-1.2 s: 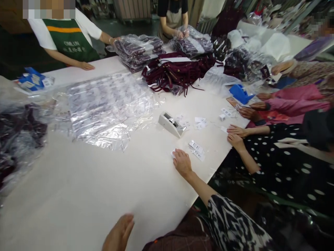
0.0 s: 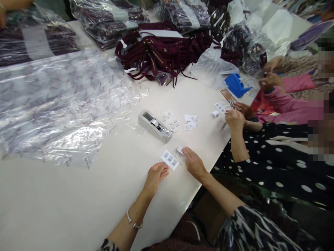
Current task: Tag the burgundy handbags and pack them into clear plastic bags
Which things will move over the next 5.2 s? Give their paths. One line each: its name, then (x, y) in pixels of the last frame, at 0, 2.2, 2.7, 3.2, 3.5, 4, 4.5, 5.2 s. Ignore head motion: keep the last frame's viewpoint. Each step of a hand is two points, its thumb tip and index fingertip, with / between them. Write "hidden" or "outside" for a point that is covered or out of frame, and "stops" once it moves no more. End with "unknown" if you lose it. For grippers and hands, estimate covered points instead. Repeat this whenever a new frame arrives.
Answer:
burgundy handbag with white paper band: (164, 42) outside outside outside (88, 248) outside outside outside
small stack of white tags: (181, 153) hidden hidden (185, 158) stops
right hand: (189, 158)/(183, 149) outside unknown

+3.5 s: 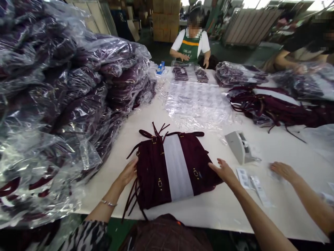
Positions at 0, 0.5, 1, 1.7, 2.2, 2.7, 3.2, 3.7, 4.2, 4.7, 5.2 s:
burgundy handbag with white paper band: (176, 167) (182, 147) (172, 185) (171, 178) (170, 174) (171, 176) stops
white hang tag with string: hidden hidden hidden hidden hidden (288, 178) (246, 172) (212, 162) (211, 163) (211, 163) (179, 167)
left hand: (140, 157)/(143, 159) (143, 123)/(139, 117) (143, 161)/(140, 151) (169, 146)/(163, 144) (170, 145)/(167, 145) unknown
right hand: (209, 164)/(214, 160) (226, 148)/(224, 145) (208, 199)/(211, 193) (199, 173)/(198, 166) (256, 180)/(253, 169) (272, 176)/(267, 177) (248, 177)/(241, 180) (223, 180)/(223, 183) (211, 174)/(213, 176) (217, 167)/(219, 171) (196, 161)/(195, 159)

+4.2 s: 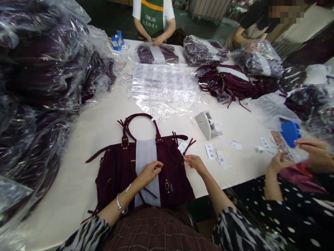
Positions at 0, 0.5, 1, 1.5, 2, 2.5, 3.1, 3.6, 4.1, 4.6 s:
burgundy handbag with white paper band: (146, 173) (146, 173) (146, 173) (146, 173) (148, 172) (147, 172) (147, 173) (145, 173) (139, 170) (144, 173)
white hang tag with string: (183, 147) (179, 151) (146, 166) (128, 167) (130, 162) (133, 161) (132, 167) (132, 168) (130, 166) (129, 162)
left hand: (160, 169)/(164, 167) (178, 157)/(183, 146) (153, 156)/(156, 157) (134, 160)/(135, 165) (116, 142)/(122, 142) (118, 143)/(124, 141) (122, 144)/(127, 142) (121, 143)/(126, 143) (123, 139)/(124, 142) (125, 140)/(123, 142)
right hand: (183, 158)/(185, 159) (185, 155)/(187, 157) (160, 158)/(162, 154) (138, 157)/(141, 161) (123, 144)/(124, 146) (124, 144)/(125, 148) (125, 142)/(127, 145) (124, 143)/(130, 143) (126, 143)/(132, 140) (122, 142)/(131, 140)

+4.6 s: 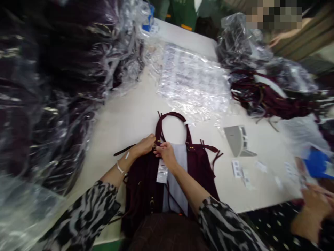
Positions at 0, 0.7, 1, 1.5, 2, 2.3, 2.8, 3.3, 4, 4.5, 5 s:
white hang tag with string: (162, 172) (152, 163) (153, 156) (152, 156) (151, 141) (153, 143) (151, 148) (150, 151) (145, 142) (128, 164) (131, 172)
left hand: (154, 144)/(153, 145) (143, 141)/(145, 143) (141, 140)/(141, 142) (136, 153)/(136, 150) (136, 154)/(142, 147) (138, 152)/(140, 153) (139, 150)/(141, 152) (145, 141)/(143, 144) (141, 145)/(139, 144) (115, 162)/(115, 166) (134, 227)/(122, 214)
right hand: (154, 146)/(162, 145) (151, 150)/(154, 147) (156, 150)/(155, 151) (153, 155)/(146, 156) (147, 141)/(149, 144) (150, 141)/(154, 147) (150, 147)/(155, 150) (148, 150)/(154, 151) (146, 140)/(147, 138) (167, 133)/(165, 132) (155, 157)/(150, 148)

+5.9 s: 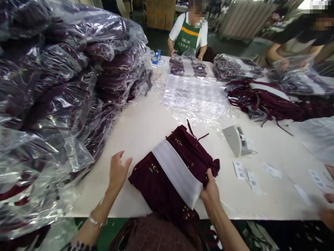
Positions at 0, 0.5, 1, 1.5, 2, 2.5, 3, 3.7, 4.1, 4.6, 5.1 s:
burgundy handbag with white paper band: (171, 166) (170, 160) (165, 164) (165, 164) (168, 157) (168, 160) (167, 160) (169, 154) (162, 156) stops
white hang tag with string: (205, 209) (205, 209) (205, 209) (205, 209) (205, 209) (205, 209) (205, 209) (205, 209) (203, 203) (209, 171) (186, 152)
left hand: (133, 158)/(128, 154) (144, 144)/(143, 144) (141, 153)/(139, 152) unknown

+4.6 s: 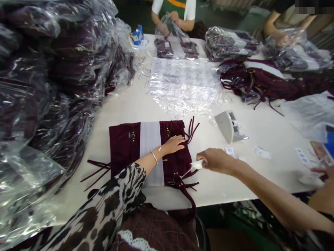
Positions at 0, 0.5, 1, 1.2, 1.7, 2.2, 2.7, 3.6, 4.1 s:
burgundy handbag with white paper band: (151, 153) (149, 153) (150, 158) (149, 156) (150, 154) (152, 152) (156, 141) (158, 129) (158, 129)
white hang tag with string: (198, 165) (174, 146) (174, 146) (174, 146) (174, 146) (174, 146) (174, 146) hidden hidden
clear printed plastic bag: (185, 87) (185, 87) (185, 87) (185, 87) (185, 87) (185, 87) (185, 87) (185, 92) (185, 95)
left hand: (184, 146)/(187, 141) (137, 125)/(138, 121) (123, 126)/(124, 125) (124, 124)/(123, 128) (125, 122)/(124, 128) (119, 136)/(118, 134) (134, 122)/(127, 124) (158, 108)/(162, 101) (161, 93)/(161, 97)
right hand: (205, 164)/(198, 163) (168, 129)/(167, 120) (170, 122)/(172, 116) (174, 121)/(177, 120) (178, 123)/(180, 125) (183, 131)/(182, 126) (186, 127)/(188, 129) (176, 121)/(177, 112) (177, 123)/(177, 116)

